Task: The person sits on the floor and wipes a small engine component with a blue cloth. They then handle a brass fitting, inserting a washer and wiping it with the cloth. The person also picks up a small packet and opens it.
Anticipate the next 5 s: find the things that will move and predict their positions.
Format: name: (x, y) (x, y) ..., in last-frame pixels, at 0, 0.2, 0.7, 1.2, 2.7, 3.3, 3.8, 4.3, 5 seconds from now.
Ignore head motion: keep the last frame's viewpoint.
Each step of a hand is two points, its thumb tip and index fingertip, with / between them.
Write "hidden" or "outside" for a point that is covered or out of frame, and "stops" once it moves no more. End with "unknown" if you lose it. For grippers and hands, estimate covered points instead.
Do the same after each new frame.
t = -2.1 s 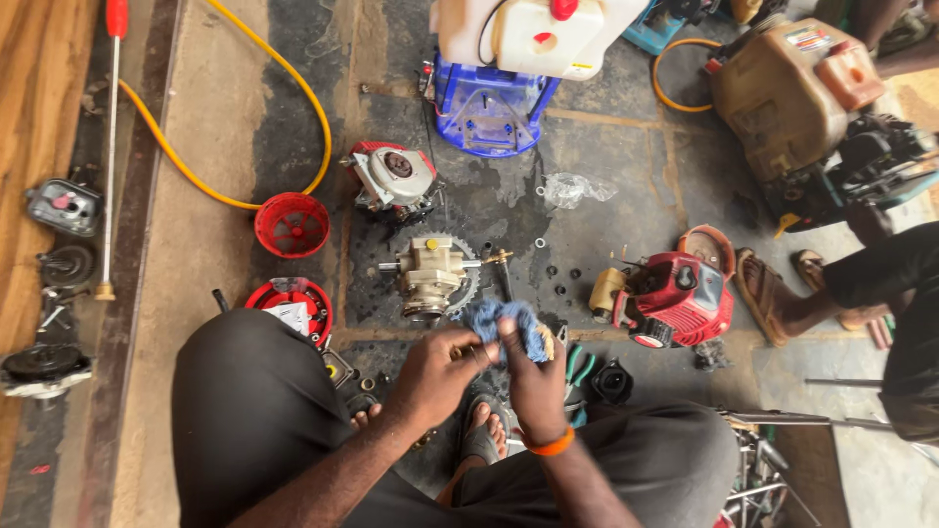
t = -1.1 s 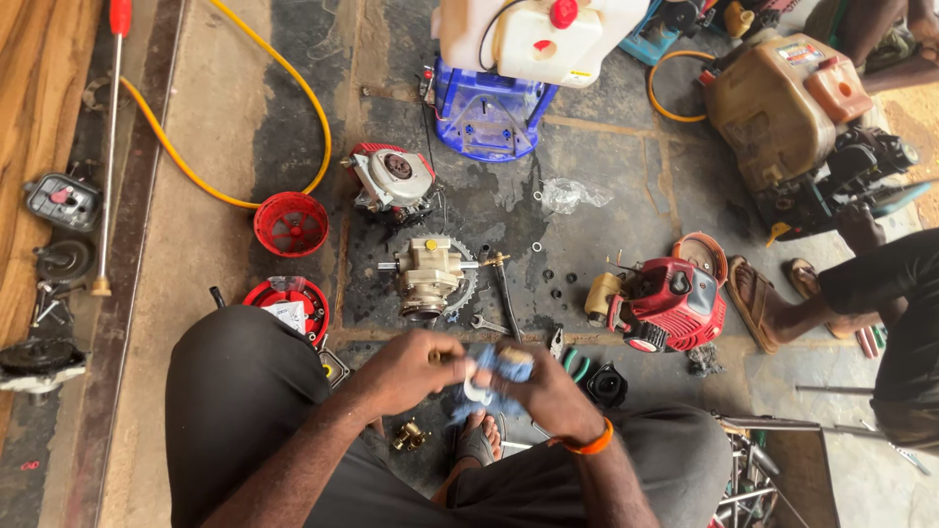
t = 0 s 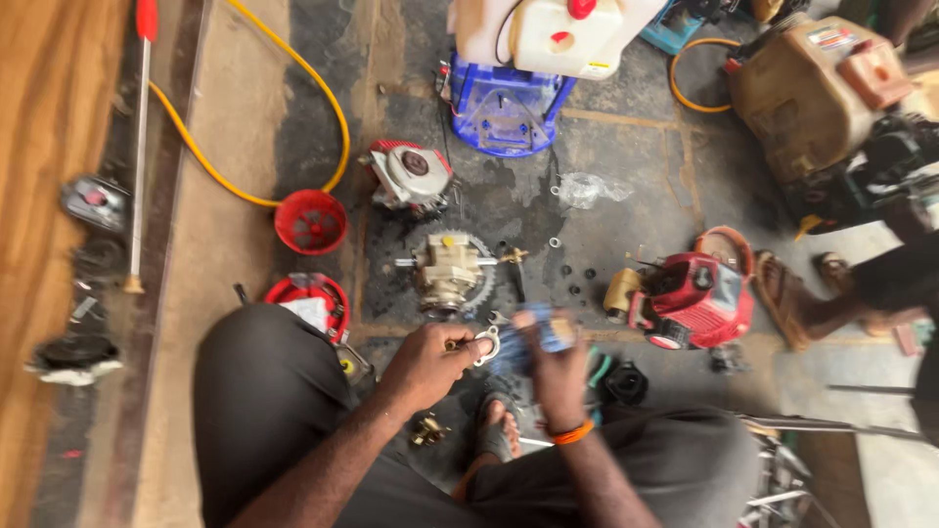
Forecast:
blue cloth: (528, 336) (514, 365) (447, 463) stops
brass fitting: (456, 346) (445, 328) (470, 349) (465, 351) (475, 350) (484, 362) (481, 362) (478, 358) (478, 348)
silver flanged washer: (487, 345) (462, 313) (483, 328) (525, 338) hidden hidden hidden hidden (524, 335)
left hand: (488, 341)/(481, 347) (465, 314)/(466, 321) (481, 328)/(489, 344) (457, 301)/(487, 329) (473, 324)/(498, 326) (492, 325)/(506, 328) (490, 331)/(501, 325) (489, 325)/(493, 337) (490, 330)/(495, 309)
right hand: (529, 324)/(532, 329) (507, 354)/(507, 347) (501, 333)/(489, 330) (532, 325)/(517, 330) (473, 367)/(483, 349) (494, 352)/(504, 338) (499, 349)/(503, 333) (508, 357)/(504, 336) (545, 334)/(537, 307)

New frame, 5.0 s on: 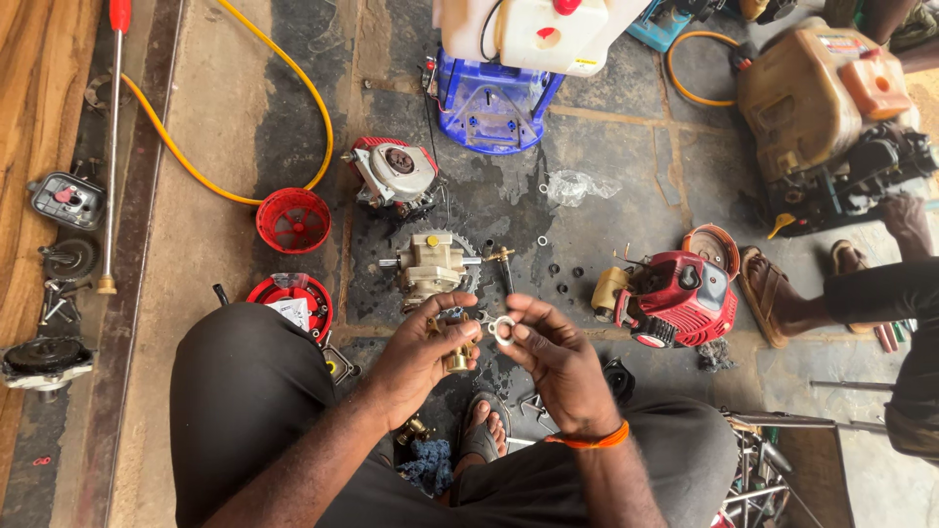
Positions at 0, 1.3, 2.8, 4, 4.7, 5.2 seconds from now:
brass fitting: (456, 345) (461, 343) (396, 313) (536, 397) (443, 366) (442, 368)
silver flanged washer: (503, 330) (480, 343) hidden hidden hidden hidden
small red and white grease packet: hidden hidden outside (650, 362) (481, 363) (466, 366)
left hand: (468, 326)/(474, 304) (471, 327)/(475, 315) (408, 303)/(405, 296) (559, 400)/(570, 325) (477, 374)/(471, 356) (462, 380)/(448, 350)
right hand: (524, 329)/(516, 300) (484, 352)/(482, 329) (671, 459)/(686, 467) (695, 405)/(694, 350) (499, 354)/(502, 337) (490, 371)/(504, 362)

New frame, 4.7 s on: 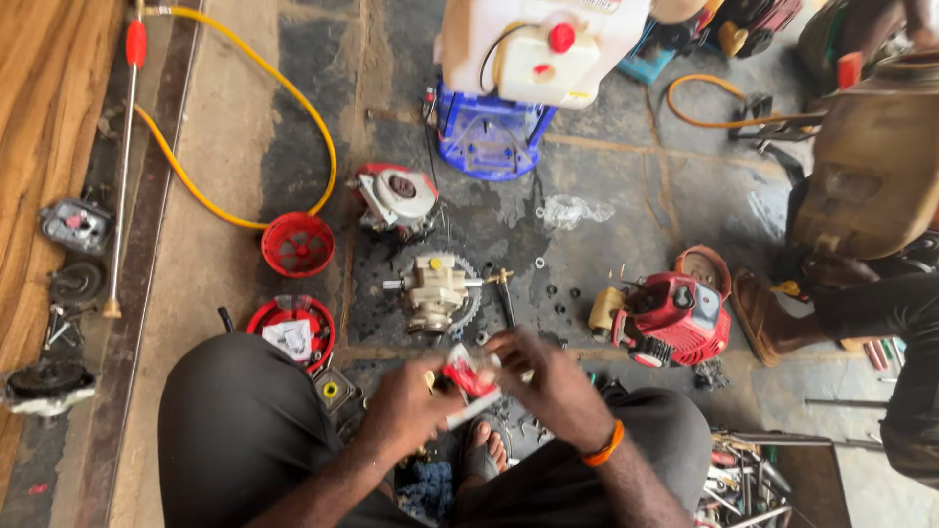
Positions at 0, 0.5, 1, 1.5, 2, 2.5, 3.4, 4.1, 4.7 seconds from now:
brass fitting: (433, 384) (432, 386) (429, 386) (434, 395) (433, 409) (436, 393) (439, 393) (443, 398) (432, 378)
small red and white grease packet: (468, 381) (454, 384) (460, 385) (464, 401) (470, 386) (474, 377) (472, 370) (470, 383) (460, 378)
left hand: (465, 393)/(460, 375) (451, 399)/(437, 369) (450, 398)/(438, 366) (458, 408)/(451, 400) (460, 392)/(466, 378) (466, 384)/(467, 369) (466, 378)/(465, 367) (470, 377)/(471, 376) (455, 386)/(451, 357)
right hand: (485, 372)/(489, 356) (476, 389)/(491, 380) (477, 400)/(482, 364) (484, 404)/(487, 373) (506, 392)/(504, 356) (475, 398)/(490, 362) (482, 401)/(495, 352) (479, 391)/(488, 376) (477, 398)/(484, 333)

